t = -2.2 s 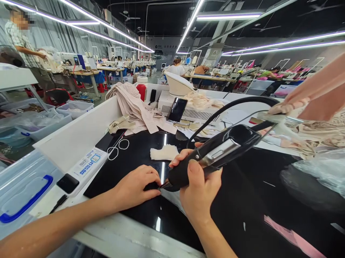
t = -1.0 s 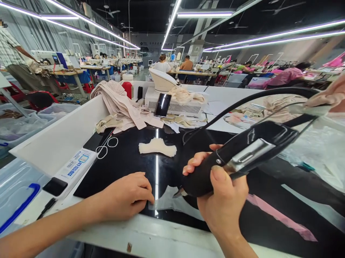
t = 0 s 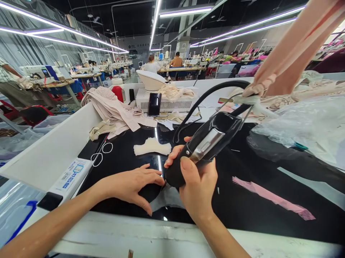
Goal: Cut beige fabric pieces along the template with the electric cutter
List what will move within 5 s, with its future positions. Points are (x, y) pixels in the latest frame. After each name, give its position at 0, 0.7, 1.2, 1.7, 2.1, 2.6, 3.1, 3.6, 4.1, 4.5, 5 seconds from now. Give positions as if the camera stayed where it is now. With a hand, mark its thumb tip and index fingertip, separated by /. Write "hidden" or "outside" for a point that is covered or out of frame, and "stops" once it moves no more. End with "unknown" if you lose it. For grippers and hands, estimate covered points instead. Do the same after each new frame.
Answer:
black electric cutter: (205, 147) (199, 153) (196, 156) (237, 147) (225, 146) (231, 149) (242, 156) (229, 152) (246, 163) (255, 156) (256, 150)
thin translucent fabric piece: (168, 199) (165, 200) (164, 203) (166, 186) (169, 194) (168, 195) (168, 195) (169, 193) (169, 194) (173, 187) (176, 202)
left hand: (154, 214)/(167, 189) (153, 218)/(170, 188) (153, 217)/(170, 186) (148, 168)/(157, 171) (175, 217)/(176, 186) (173, 219)/(177, 185) (174, 221)/(177, 184) (174, 219)/(179, 185) (174, 219)/(179, 181) (167, 195)/(172, 191) (175, 205)/(182, 202)
right hand: (180, 154)/(186, 144) (175, 162)/(181, 150) (173, 167)/(178, 150) (207, 150)/(214, 147) (197, 151)/(206, 142) (201, 156)/(206, 148) (207, 165)/(213, 146) (198, 159)/(206, 144) (208, 172)/(213, 153) (219, 163)/(226, 147) (218, 155)/(227, 141)

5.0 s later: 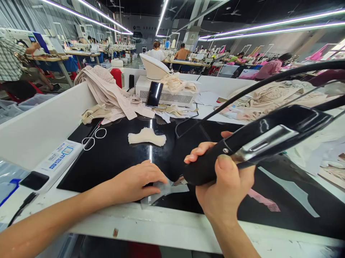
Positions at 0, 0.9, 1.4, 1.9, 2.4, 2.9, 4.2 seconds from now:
black electric cutter: (253, 145) (250, 156) (254, 149) (241, 153) (234, 156) (250, 148) (245, 140)
thin translucent fabric piece: (164, 188) (163, 189) (166, 179) (165, 179) (164, 180) (173, 179) (164, 181)
left hand: (162, 191)/(169, 189) (159, 200)/(169, 188) (158, 201)/(168, 191) (159, 205)/(168, 192) (159, 207)/(167, 192) (164, 202)/(174, 190) (155, 172)/(158, 166)
right hand: (214, 148)/(225, 135) (208, 164)/(216, 146) (211, 150)/(222, 137) (202, 159)/(211, 142) (200, 163)/(208, 145) (226, 149)/(235, 138) (226, 146)/(233, 138)

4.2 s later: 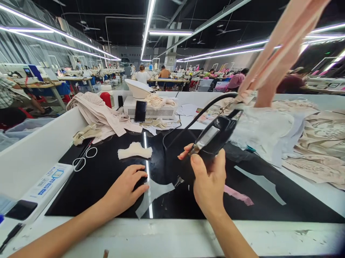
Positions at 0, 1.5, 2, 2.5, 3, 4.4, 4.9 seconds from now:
black electric cutter: (209, 145) (229, 131) stops
thin translucent fabric piece: (154, 192) (136, 148) hidden hidden hidden hidden hidden
stack of beige fabric pieces: (135, 150) (135, 150) (135, 150) (136, 150) (136, 150) (133, 187) (136, 185)
left hand: (145, 184)/(148, 178) (134, 144)/(135, 138) (135, 148)/(133, 144) (136, 148)/(134, 145) (138, 148)/(136, 145) (133, 201)/(132, 189) (135, 190)/(138, 184)
right hand: (191, 152)/(197, 144) (139, 146)/(141, 145) (141, 149)/(143, 143) (139, 150)/(142, 147) unknown

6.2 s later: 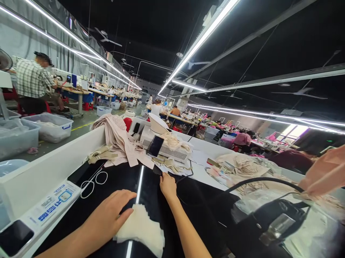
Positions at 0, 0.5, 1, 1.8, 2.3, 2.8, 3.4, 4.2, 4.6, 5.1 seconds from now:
white paper template: (157, 171) (139, 170) (124, 185) (124, 180) (122, 179) (128, 184) (120, 194) (122, 191) (122, 193) (123, 195)
pen: hidden hidden (154, 160) (156, 159) (146, 157) (148, 168) (143, 176) (137, 171) (137, 174) (136, 177)
left hand: (129, 208)/(138, 197) (131, 182)/(133, 183) (129, 184)/(125, 186) (124, 176)/(121, 186) (122, 176)/(126, 172) (124, 178)/(126, 180) (118, 186)/(118, 189) (116, 185)/(120, 184) (118, 189)/(119, 189) (119, 197)/(120, 189)
right hand: (157, 171)/(159, 169) (152, 177)/(144, 173) (151, 157)/(153, 155) (154, 156)/(156, 154) (141, 148)/(143, 158) (139, 163)/(142, 173) (141, 175)/(142, 171) (136, 158)/(127, 174) (121, 175)/(125, 182) (122, 179)/(124, 184)

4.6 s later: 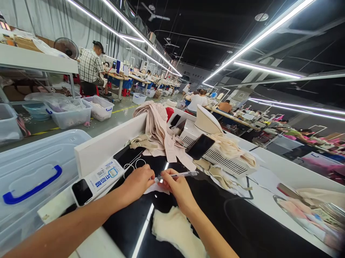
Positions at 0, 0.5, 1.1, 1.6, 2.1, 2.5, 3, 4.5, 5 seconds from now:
stack of beige fabric pieces: (175, 229) (175, 229) (175, 229) (175, 229) (175, 229) (175, 229) (172, 229) (179, 250) (178, 248)
white paper template: (157, 187) (157, 188) (157, 188) (156, 188) (163, 183) (193, 227) (171, 226) (182, 241) (186, 242)
pen: (178, 175) (175, 176) (177, 174) (192, 178) stops
left hand: (153, 181)/(153, 182) (153, 189)/(155, 181) (153, 189)/(155, 181) (154, 185)/(154, 184) (160, 176)/(156, 181) (162, 174)/(163, 186) (173, 229)/(164, 206) (174, 254)/(175, 251) (153, 208)/(161, 196)
right hand: (159, 169)/(161, 178) (158, 173)/(159, 178) (160, 170)/(160, 174) (188, 172)/(192, 170) (166, 174)/(167, 181) (202, 218)/(201, 234) (181, 224)/(183, 238) (191, 246)/(178, 234) unknown

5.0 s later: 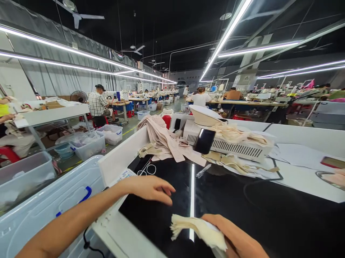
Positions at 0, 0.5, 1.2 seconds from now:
stack of beige fabric pieces: (199, 235) (198, 233) (211, 253)
white paper template: (206, 229) (212, 230) outside
white rubber band: (142, 173) (143, 176) (177, 217)
left hand: (169, 204)/(175, 194) (153, 172)/(153, 168) (180, 204)/(181, 210)

